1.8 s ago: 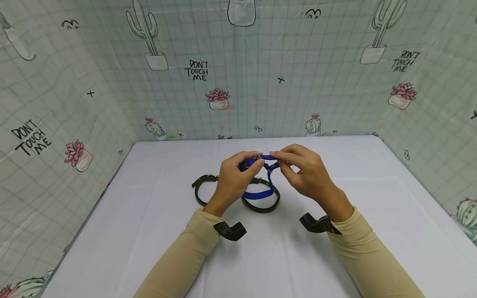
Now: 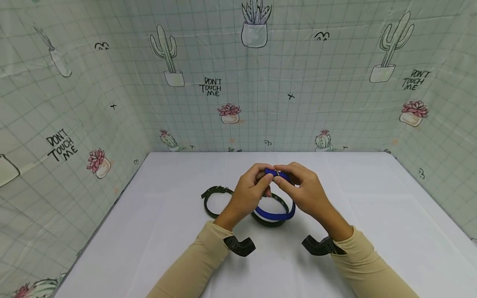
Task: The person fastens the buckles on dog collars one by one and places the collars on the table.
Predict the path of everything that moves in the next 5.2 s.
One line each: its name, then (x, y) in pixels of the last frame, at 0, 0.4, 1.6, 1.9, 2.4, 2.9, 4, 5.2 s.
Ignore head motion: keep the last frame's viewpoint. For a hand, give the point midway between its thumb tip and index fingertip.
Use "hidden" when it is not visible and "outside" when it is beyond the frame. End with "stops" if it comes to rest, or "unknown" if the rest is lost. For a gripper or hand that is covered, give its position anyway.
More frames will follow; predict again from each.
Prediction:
left hand: (274, 172) (267, 166) (276, 175) (277, 174) (279, 174) (280, 174) (272, 162) (279, 176)
right hand: (276, 174) (280, 174) (282, 170) stops

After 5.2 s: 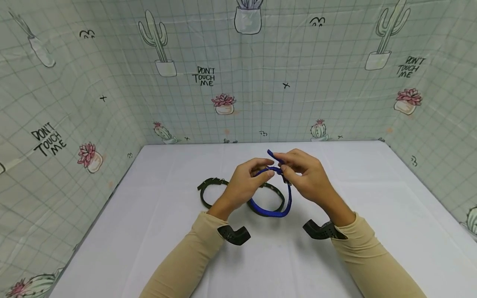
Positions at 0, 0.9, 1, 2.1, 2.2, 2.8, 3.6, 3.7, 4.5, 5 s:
blue dog collar: (271, 190) (268, 187) (267, 187) (266, 186) stops
left hand: (275, 167) (274, 165) (274, 165) (275, 166) (274, 165) (273, 165) (271, 164) (270, 164) (263, 161) (262, 162)
right hand: (280, 161) (282, 158) (282, 159) (283, 164) (283, 164) (280, 165) (278, 164) (278, 165) (272, 167) (272, 168)

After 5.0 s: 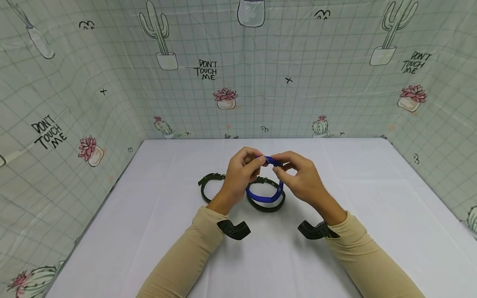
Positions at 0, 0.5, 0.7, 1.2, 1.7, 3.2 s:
blue dog collar: (265, 180) (268, 177) (269, 177) (281, 182) (290, 186) (311, 183)
left hand: (265, 158) (266, 157) (266, 156) (275, 161) (280, 167) (293, 175)
right hand: (274, 164) (276, 159) (279, 161) (293, 175) (302, 178) (321, 176)

